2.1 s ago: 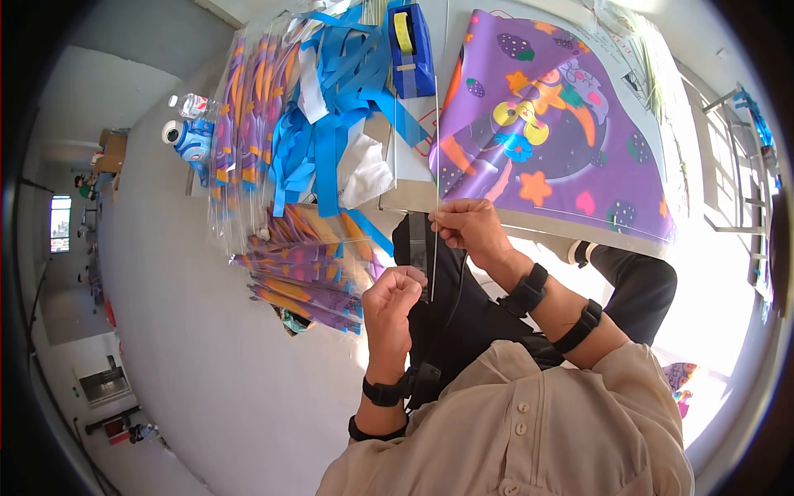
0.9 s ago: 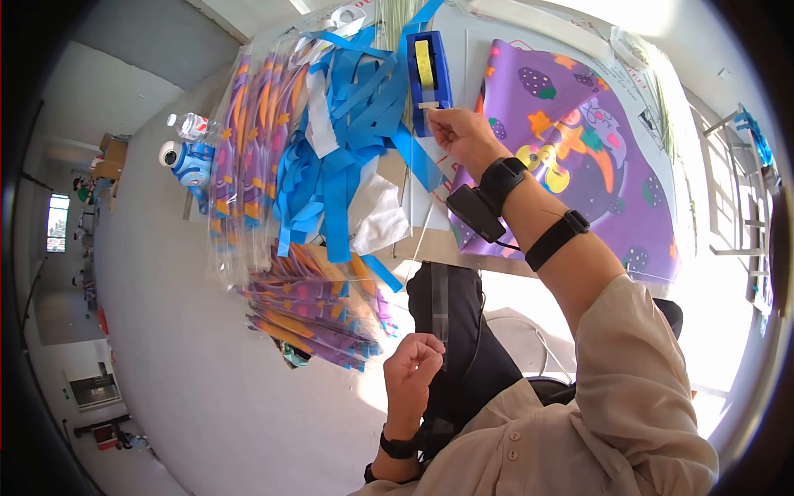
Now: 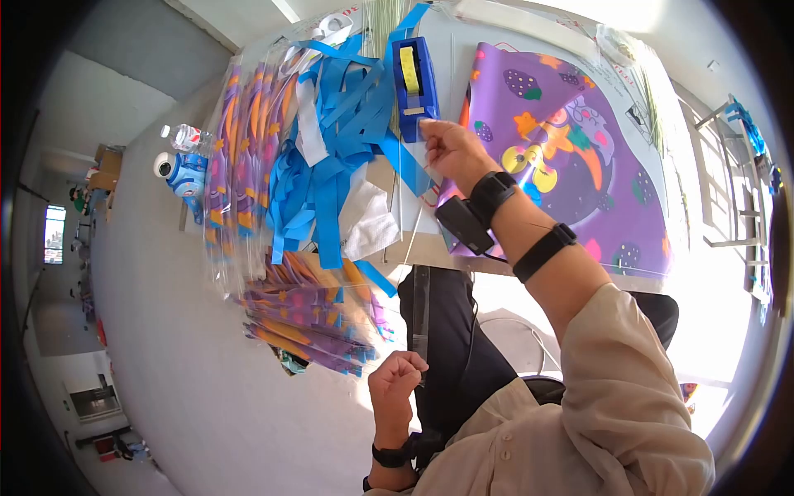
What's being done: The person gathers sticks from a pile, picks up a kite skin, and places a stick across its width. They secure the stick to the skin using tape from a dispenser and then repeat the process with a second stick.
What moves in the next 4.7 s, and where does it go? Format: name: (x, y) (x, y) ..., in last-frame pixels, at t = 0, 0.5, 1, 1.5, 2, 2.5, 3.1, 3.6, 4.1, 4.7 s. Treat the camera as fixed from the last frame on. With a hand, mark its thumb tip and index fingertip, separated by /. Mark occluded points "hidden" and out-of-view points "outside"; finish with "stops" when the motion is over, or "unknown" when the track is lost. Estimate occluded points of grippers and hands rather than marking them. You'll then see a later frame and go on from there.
long clear tape strip: (423, 254) (619, 319) (641, 293) (642, 291) (631, 299) (610, 304) (611, 304) (609, 296) (600, 299) (626, 296)
left hand: (418, 375)/(416, 379) (508, 356)/(501, 357) (547, 297)/(545, 294) (566, 290)/(563, 293) (535, 294)/(532, 297) (509, 298)/(508, 302) (519, 298)/(517, 302) (519, 298)/(517, 303) (507, 295)/(504, 299) (535, 303)/(531, 306)
right hand: (420, 124)/(427, 125) (699, 284)/(696, 287) (687, 292)/(690, 296) (681, 289)/(681, 292) (673, 305)/(678, 304) (653, 304)/(659, 297) (654, 300)/(659, 289) (654, 296)/(658, 291) (654, 296)/(658, 289) (676, 291)/(676, 296)

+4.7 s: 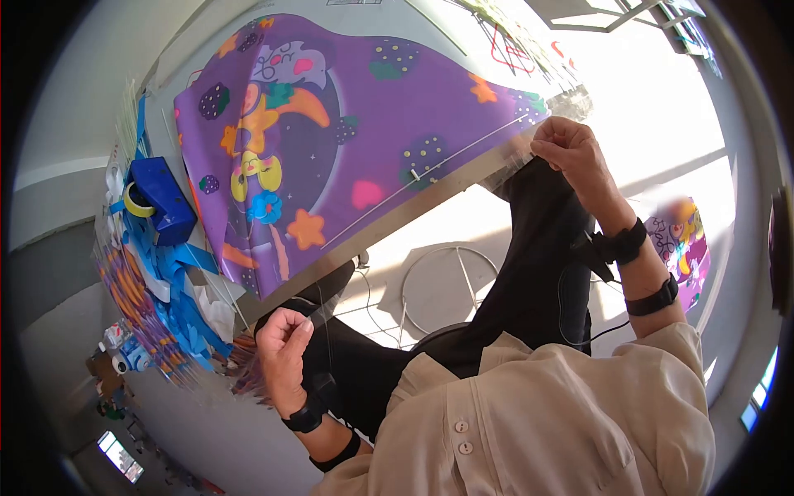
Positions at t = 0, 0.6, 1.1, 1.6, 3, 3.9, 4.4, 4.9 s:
long clear tape strip: (422, 229) (430, 178) (425, 179) (427, 178) (422, 171) stops
left hand: (308, 322)/(305, 327) (313, 270)/(312, 277) (311, 263)/(308, 268) (310, 259)/(307, 264) (316, 247)/(312, 251) (315, 242)/(311, 246) (318, 243)/(311, 248) (315, 244)/(300, 247)
right hand: (535, 146)/(541, 150) (530, 111)/(533, 113) (527, 110)/(532, 111) (530, 109)/(534, 110) (526, 105)/(533, 104) (528, 103)/(533, 103) (526, 103)/(533, 105) (528, 103)/(541, 106)

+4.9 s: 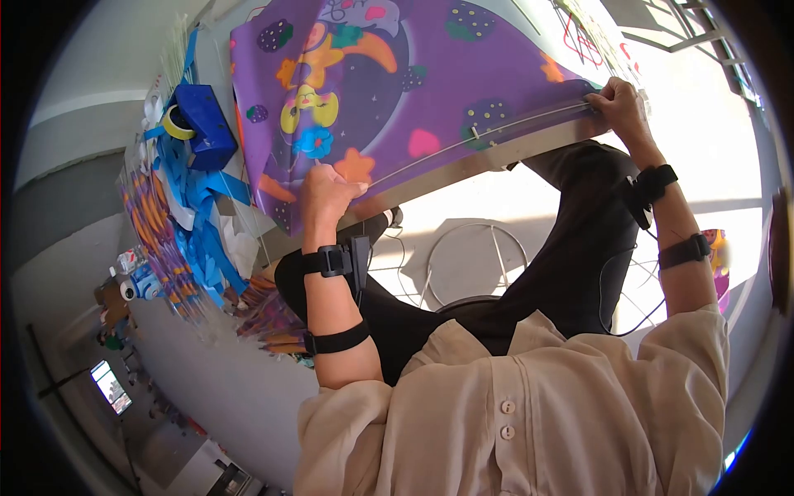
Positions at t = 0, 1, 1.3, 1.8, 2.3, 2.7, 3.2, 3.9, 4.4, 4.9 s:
small clear tape piece: hidden hidden hidden hidden hidden (191, 161) (174, 173) (220, 170) (276, 169) (425, 136)
small clear tape piece: hidden hidden hidden hidden hidden hidden hidden (204, 168) (312, 157) (460, 136)
left hand: (359, 187)/(343, 188) (486, 185)/(464, 134) (437, 202)/(403, 160) (231, 191)/(223, 185) (184, 151)/(185, 152) (188, 166)/(188, 174) (185, 171)/(181, 172) (206, 168)/(196, 179) (295, 171)/(283, 165) (442, 148)/(435, 139)
right hand: (592, 93)/(603, 99) (493, 187)/(491, 126) (538, 164)/(564, 99) (556, 160)/(573, 93) (487, 165)/(482, 152) (488, 158)/(483, 150) (489, 158)/(486, 150) (488, 160)/(485, 150) (508, 142)/(508, 134) (517, 139)/(515, 133)

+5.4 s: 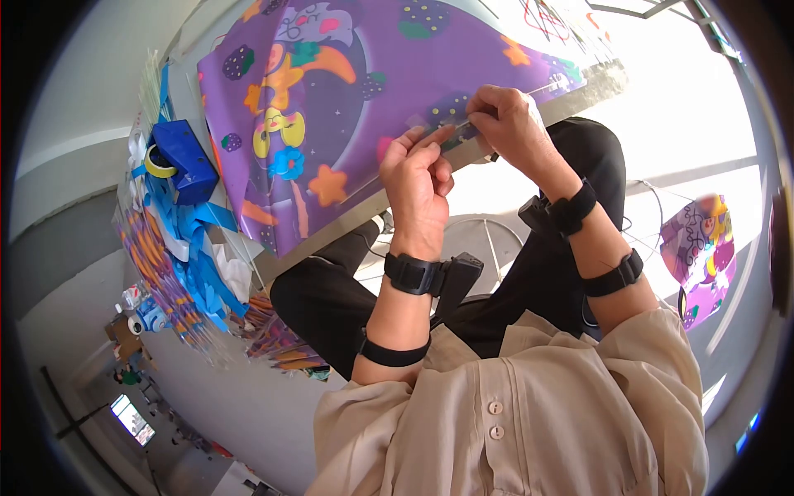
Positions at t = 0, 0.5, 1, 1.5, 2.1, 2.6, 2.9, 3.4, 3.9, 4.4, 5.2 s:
small clear tape piece: (419, 128) (422, 128) (422, 128) (421, 125) (398, 126) (426, 140) (434, 136) (433, 137) (437, 138) (437, 136) (436, 131)
left hand: (432, 143)/(422, 129) (437, 144)/(426, 130) (443, 147)/(430, 132) (443, 145)/(428, 129) (419, 161)/(403, 138) (428, 164)/(430, 148) (433, 158)/(439, 143) (437, 160)/(442, 144) (441, 161)/(443, 144) (434, 138)/(434, 136) (433, 130)/(428, 130)
right hand: (478, 114)/(476, 113) (480, 114)/(475, 113) (467, 126)/(475, 115) (467, 126)/(473, 111) (450, 126)/(473, 109) (456, 130)/(477, 114) (459, 129)/(477, 113) (458, 129)/(477, 112) (450, 139)/(475, 112) (450, 140)/(474, 115) (451, 130)/(473, 112)

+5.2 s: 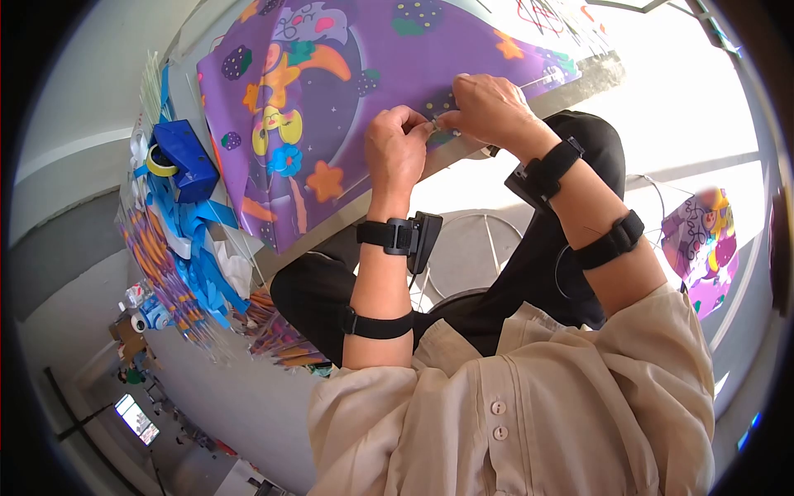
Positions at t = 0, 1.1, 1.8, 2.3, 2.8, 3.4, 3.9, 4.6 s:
left hand: (427, 125)/(422, 125) (430, 128)/(425, 128) (426, 125)/(421, 123) (425, 123)/(419, 122) (423, 123)/(417, 125) (422, 128)/(397, 119) (416, 123)/(394, 114) (401, 146)/(383, 139)

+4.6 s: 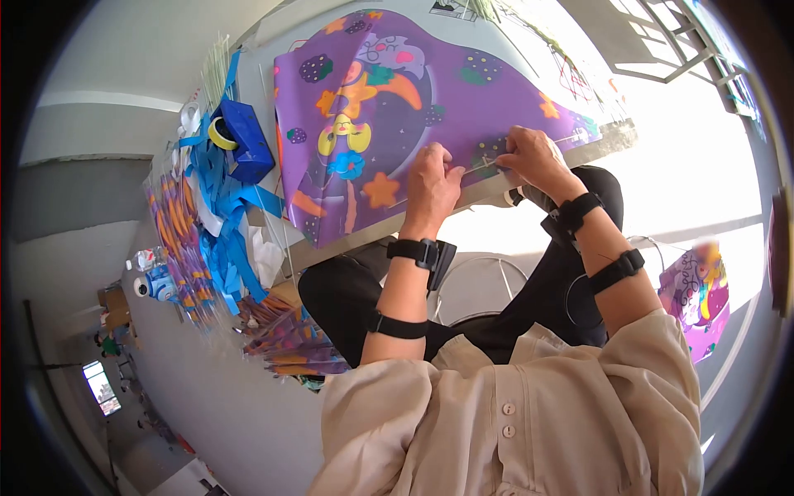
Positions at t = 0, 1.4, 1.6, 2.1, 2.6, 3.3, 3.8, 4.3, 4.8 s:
purple cartoon kite skin: (407, 128) (414, 126) (412, 126) (347, 98) (317, 105) (324, 105) stops
long clear tape strip: (483, 166) (489, 155) (478, 146) hidden hidden hidden hidden hidden hidden
thin white stick with connector: (485, 165) (486, 156) (474, 146) (321, 76) (280, 91) stops
thin white stick: hidden hidden hidden hidden (544, 33) (527, 51) (524, 84) (480, 2) outside
left hand: (456, 172)/(445, 163) (387, 213)/(361, 186) (424, 201)/(406, 172) (325, 132)/(317, 139) (303, 143)/(291, 141) (432, 131)/(430, 129) (482, 160)/(481, 159) (461, 177)/(459, 176) (459, 179)/(457, 175)
right hand: (502, 157)/(518, 152) (587, 117)/(589, 121) (590, 95)/(588, 104) (567, 130)/(570, 137) (577, 69)/(587, 77) (555, 97)/(552, 100) (523, 143)/(524, 147) (482, 28)/(484, 32) (580, 70)/(583, 72)

